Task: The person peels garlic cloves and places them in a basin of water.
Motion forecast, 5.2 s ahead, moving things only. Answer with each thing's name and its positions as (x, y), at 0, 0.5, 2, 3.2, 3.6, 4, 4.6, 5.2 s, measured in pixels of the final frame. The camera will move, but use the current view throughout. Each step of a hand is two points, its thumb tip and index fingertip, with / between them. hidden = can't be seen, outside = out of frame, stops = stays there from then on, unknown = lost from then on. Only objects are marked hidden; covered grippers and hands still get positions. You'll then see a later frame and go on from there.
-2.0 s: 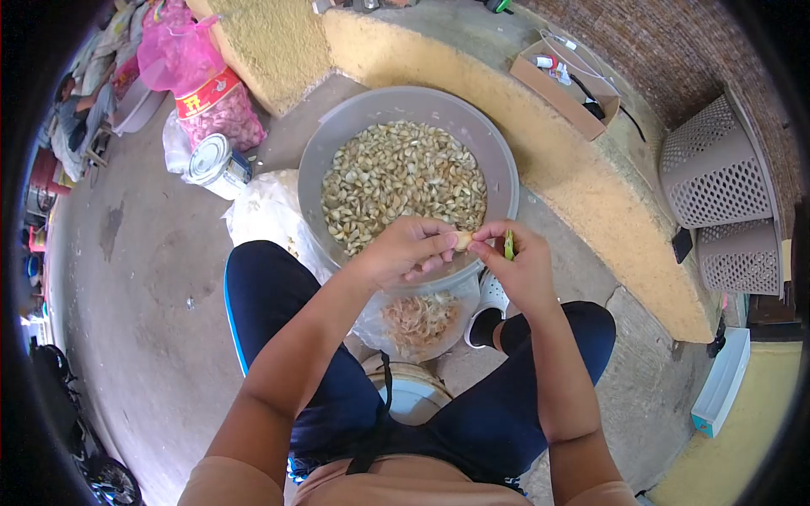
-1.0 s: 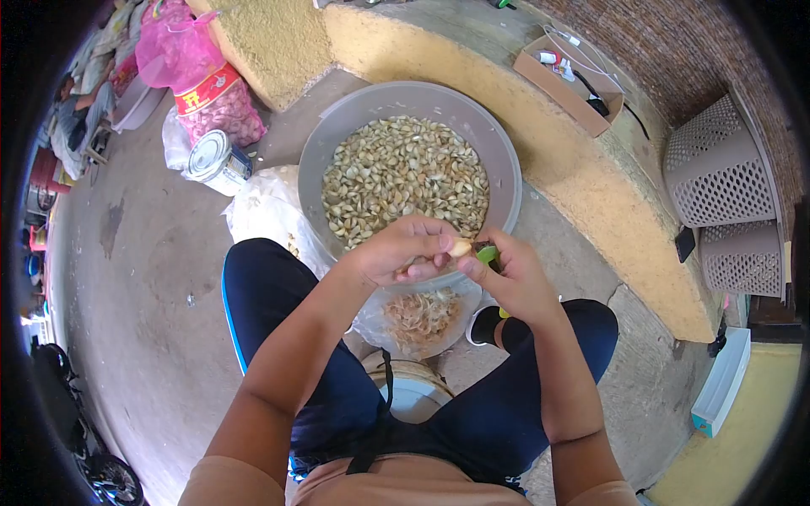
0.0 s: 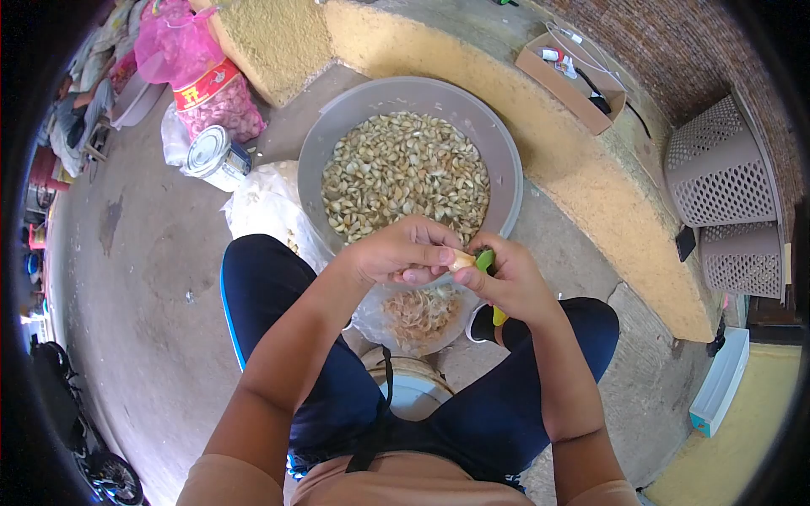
green and yellow utility knife: (486, 263) (481, 265) (505, 260) (499, 285) (503, 286) (480, 283) (488, 251) (474, 263)
garlic clove: (461, 261) (457, 257) (473, 226) (463, 245) (469, 250) (462, 240) (467, 248) hidden
left hand: (452, 253)/(456, 265) (452, 249)/(457, 263) (463, 237)/(459, 246) (452, 239)/(449, 247) (459, 243)/(456, 259) (455, 237)/(453, 242) (440, 235)/(440, 231) (453, 271)/(452, 258)
right hand: (453, 277)/(465, 263) (452, 270)/(467, 270) (475, 238)/(482, 227) (472, 246)/(465, 239) (482, 245)/(470, 242) (454, 242)/(454, 237) (460, 255)/(472, 238) (460, 267)/(468, 249)

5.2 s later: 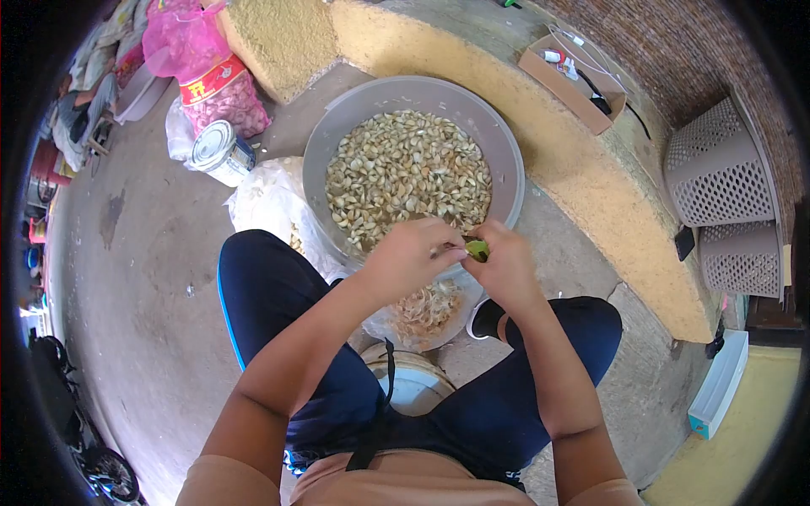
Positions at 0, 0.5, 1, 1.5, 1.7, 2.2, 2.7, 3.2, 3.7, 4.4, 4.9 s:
green and yellow utility knife: (478, 252) (475, 256) (481, 253) (489, 250) (493, 250) (471, 255) (426, 248) (382, 241) (460, 242) (499, 334) (453, 319)
garlic clove: hidden hidden hidden hidden hidden hidden hidden hidden hidden (413, 283) (417, 313)
left hand: (458, 258)/(458, 246) (455, 255)/(459, 245) (460, 253)/(457, 244) (446, 243)/(442, 236) (447, 245)/(442, 244) (435, 307)/(430, 296) (411, 303)/(410, 300) (416, 304)/(412, 302) (447, 283)/(442, 293) (410, 274)/(429, 272) (421, 321)/(425, 283)
right hand: (465, 256)/(473, 238) (460, 265)/(472, 250) (464, 262)/(478, 247) (466, 255)/(475, 238) (468, 254)/(470, 236) (461, 266)/(472, 252) (442, 266)/(452, 259) (370, 247)/(373, 230) (449, 257)/(459, 250) (454, 307)/(457, 292) (426, 319)/(428, 302)

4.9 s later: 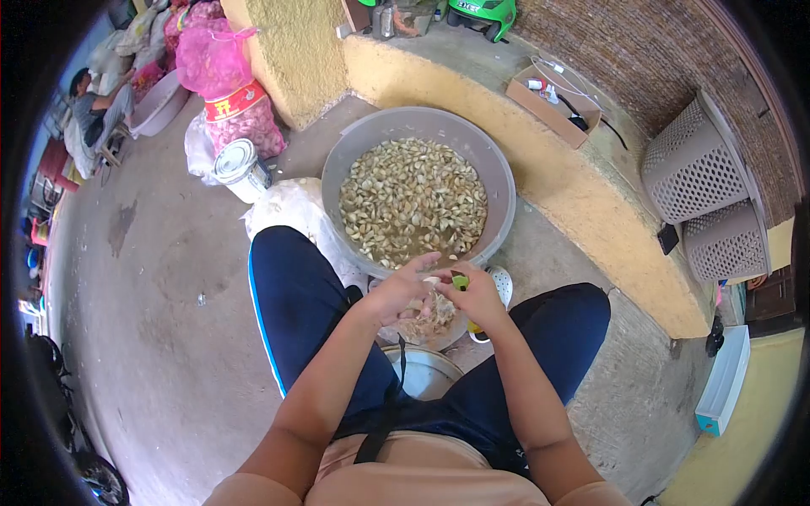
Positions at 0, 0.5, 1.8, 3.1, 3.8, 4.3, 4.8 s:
green and yellow utility knife: (462, 286) (464, 305) (460, 323) (463, 319) (458, 317) (472, 316) (451, 279)
garlic clove: (432, 281) (431, 282) (426, 291) (438, 294) (433, 291) (450, 291) hidden
left hand: (437, 282)/(437, 257) (423, 285)/(421, 284) (429, 304)/(424, 304) (426, 293)/(425, 288) (426, 297)/(422, 298) (416, 298)/(408, 300) (418, 311)/(416, 303)
right hand: (439, 286)/(440, 273) (441, 289)/(443, 281) (432, 301)/(433, 294) (442, 303)/(436, 292) (434, 298)/(434, 291) (449, 297)/(453, 291) (443, 284)/(447, 280)

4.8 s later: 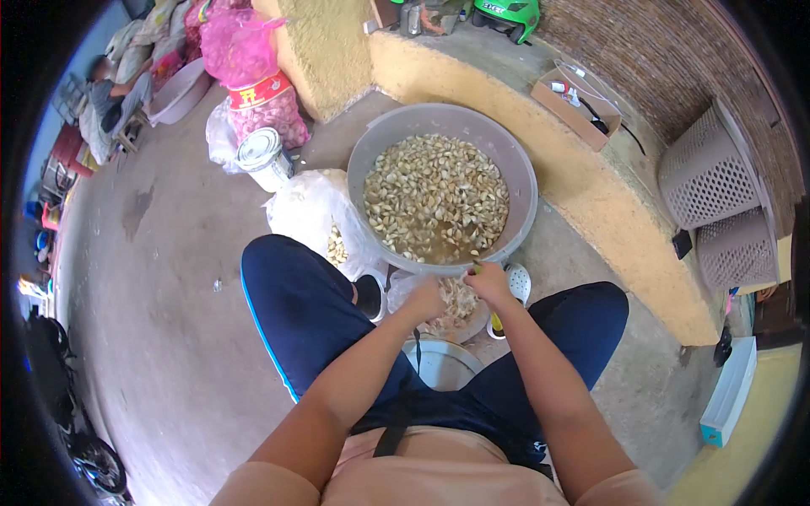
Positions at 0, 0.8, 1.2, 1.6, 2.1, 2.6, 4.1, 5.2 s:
green and yellow utility knife: (476, 271) (419, 166) (397, 175) (380, 182) (358, 192) hidden hidden (516, 312)
left hand: (443, 300)/(441, 293) (452, 308)/(452, 305) (455, 315)/(449, 311) (473, 300)/(470, 289) (458, 259)/(465, 269) (460, 253)/(474, 244) (617, 354)/(603, 353) (445, 242)/(477, 245)
right hand: (468, 275)/(471, 272) (355, 213)/(357, 209) (358, 213)/(361, 208) (352, 217)/(354, 212) (352, 199)/(362, 198) (471, 278)/(469, 263) (461, 308)/(465, 298) (506, 275)/(504, 280)

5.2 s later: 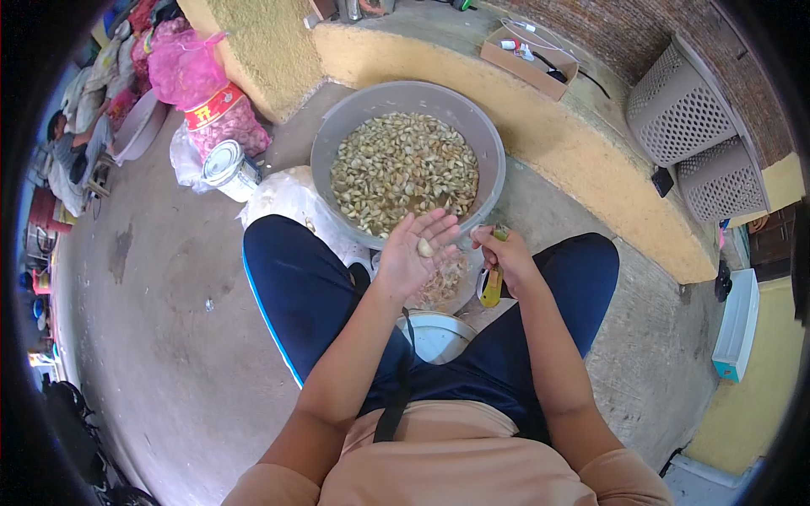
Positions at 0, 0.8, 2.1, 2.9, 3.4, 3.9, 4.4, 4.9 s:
green and yellow utility knife: (494, 271) (483, 269) (470, 279) (473, 280) (477, 274) (488, 281) (446, 258) (423, 195)
garlic clove: (425, 248) (447, 246) (444, 249) (445, 249) (455, 242) hidden hidden hidden
left hand: (407, 212)/(440, 209) (447, 249)/(445, 241) (441, 252)/(438, 256) (437, 251)/(432, 252) (426, 245)/(427, 250) (437, 266)/(428, 267) (441, 271)/(437, 260) (426, 241)/(424, 235)
right hand: (476, 234)/(476, 240) (457, 248)/(459, 244) (445, 257)/(444, 250) (451, 259)/(444, 252) (458, 244)/(453, 241) (468, 257)/(468, 256) (401, 220)/(411, 222) (407, 196)/(418, 197)

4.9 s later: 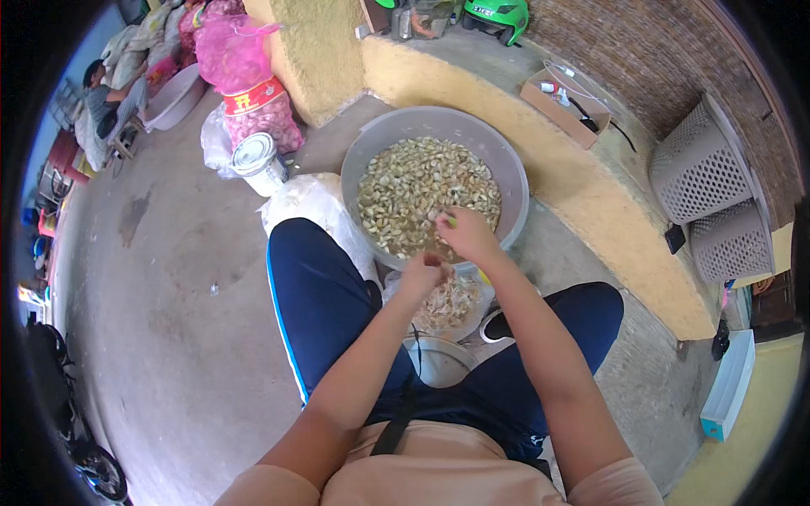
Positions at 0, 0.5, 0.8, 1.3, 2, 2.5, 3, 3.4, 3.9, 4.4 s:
green and yellow utility knife: (453, 225) (485, 302) (486, 304) (489, 306) (489, 307) (489, 308) (499, 302) (489, 282) (482, 282) (482, 282)
left hand: (447, 269)/(445, 262) (458, 266)/(458, 263) (458, 269)/(458, 268) (460, 267)/(459, 267) (465, 274)/(465, 273) (446, 261)/(445, 258) (457, 276)/(457, 265) (465, 276)/(463, 266) (464, 277)/(460, 271) (461, 271)/(462, 272)
right hand: (438, 223)/(447, 226) (463, 273)/(464, 266) (468, 271)/(466, 270) (468, 274)/(470, 267) (473, 275)/(470, 266) (468, 285)/(464, 272) (474, 281)/(475, 263) (470, 282)/(476, 271) stops

